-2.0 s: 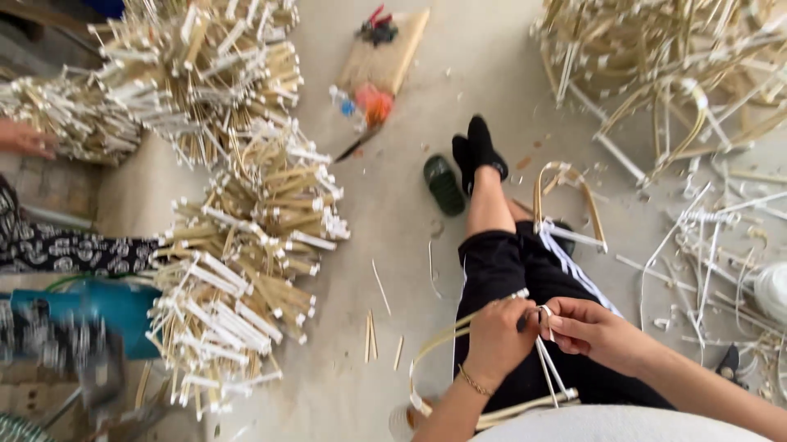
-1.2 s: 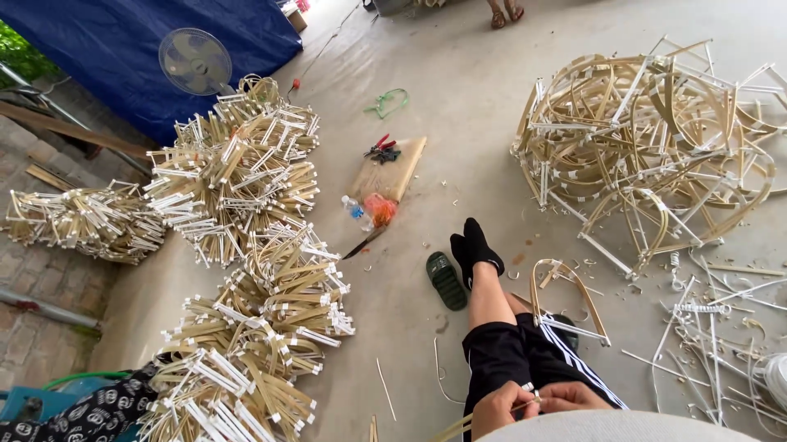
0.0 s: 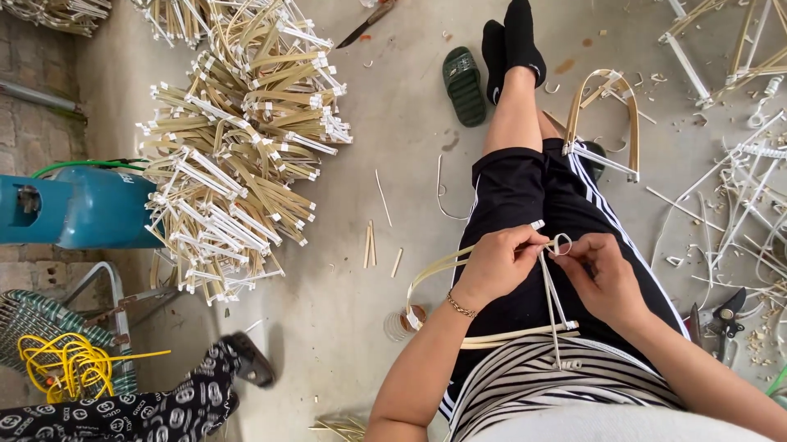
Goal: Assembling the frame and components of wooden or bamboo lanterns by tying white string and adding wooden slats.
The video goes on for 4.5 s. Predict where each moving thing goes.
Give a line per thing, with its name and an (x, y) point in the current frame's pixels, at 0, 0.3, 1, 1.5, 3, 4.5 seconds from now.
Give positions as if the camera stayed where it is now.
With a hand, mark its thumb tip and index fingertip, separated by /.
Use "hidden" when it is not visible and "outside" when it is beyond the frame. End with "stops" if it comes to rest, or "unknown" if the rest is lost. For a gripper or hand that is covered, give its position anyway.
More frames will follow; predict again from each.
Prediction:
curved bamboo lantern frame with white ties: (494, 297) (494, 298) (500, 297) (501, 294) (506, 298) (470, 289)
large green-handled scissors: (695, 328) (695, 328) (695, 328) (695, 328) (676, 364) (579, 294)
left hand: (539, 246)/(541, 240) (542, 254)/(545, 246) (542, 253)/(543, 244) (540, 261)/(552, 250) (487, 231)/(502, 215) (483, 229)/(482, 221)
right hand: (565, 258)/(581, 245) (554, 259)/(573, 242) (560, 238)/(548, 228) (554, 266)/(540, 248) (679, 379)/(684, 379) (597, 274)/(559, 313)

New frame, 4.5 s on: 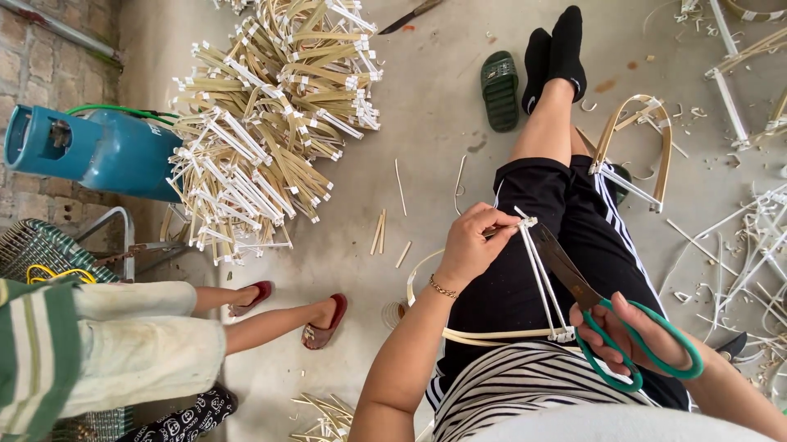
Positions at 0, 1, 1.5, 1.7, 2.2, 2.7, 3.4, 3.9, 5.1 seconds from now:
curved bamboo lantern frame with white ties: (489, 285) (489, 284) (496, 344) (491, 337) (499, 305) (511, 302) (509, 293) stops
large green-handled scissors: (600, 309) (711, 349) (716, 358) stops
left hand: (514, 227)/(515, 219) (484, 222)/(483, 200) (534, 276)/(538, 281) (524, 286)/(531, 283) (551, 235)/(553, 224) (573, 295)/(565, 267) (571, 289)/(564, 279) (567, 289)/(566, 283) (565, 281)/(567, 259)
right hand: (623, 293)/(573, 324) (693, 360)/(724, 345) (560, 335)/(563, 262) (538, 336)/(533, 324) (551, 293)/(552, 308) (581, 300)/(571, 310) (609, 285)/(601, 280) (621, 269)/(612, 269) (583, 278)/(570, 287)

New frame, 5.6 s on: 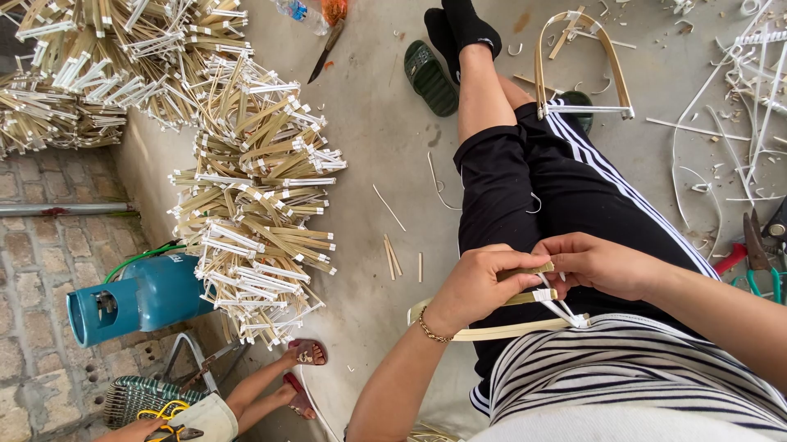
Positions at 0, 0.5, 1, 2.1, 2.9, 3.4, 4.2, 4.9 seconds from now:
left hand: (535, 281)/(545, 259) (528, 278)/(537, 260) (531, 283)/(541, 265) (536, 272)/(541, 254) (540, 274)/(525, 260) (518, 265)/(521, 256) (518, 248)/(524, 246) (520, 251)/(526, 247)
right hand: (543, 262)/(537, 273) (542, 266)/(536, 274) (534, 270)/(515, 280) (542, 265)/(538, 256) (524, 233)/(534, 247) (511, 269)/(509, 275) (536, 261)/(534, 246) (533, 248)/(534, 241)

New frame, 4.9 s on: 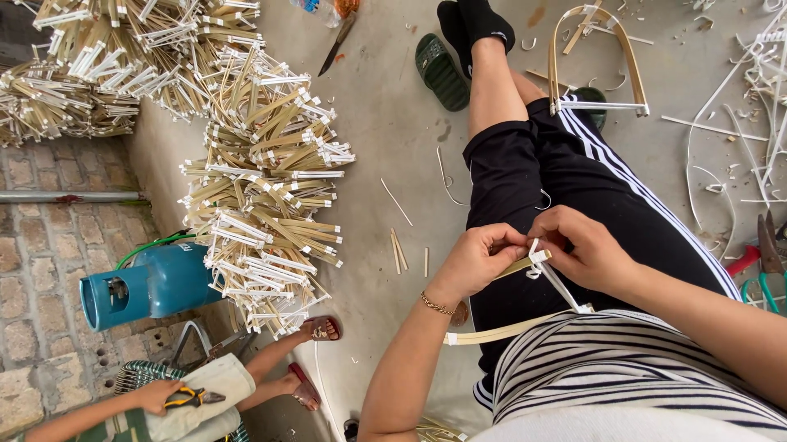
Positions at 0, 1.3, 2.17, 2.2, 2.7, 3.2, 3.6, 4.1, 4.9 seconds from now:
curved bamboo lantern frame with white ties: (514, 292) (496, 293) (482, 300) (481, 300) (480, 307) (487, 296) (478, 300) (481, 297) (494, 306)
left hand: (524, 250)/(531, 245) (505, 246)/(512, 233) (506, 250)/(514, 241) (506, 252)/(515, 242) (505, 265)/(513, 254) (506, 255)/(503, 248) (498, 240)/(489, 236) (512, 245)/(504, 242) (539, 246)/(533, 249)
right hand: (538, 247)/(540, 239) (524, 238)/(518, 232) (532, 249)/(520, 243) (534, 246)/(524, 240) (560, 265)/(545, 267) (540, 260)/(517, 251) (530, 252)/(504, 242) (512, 221)/(510, 238) (566, 131)/(557, 148)

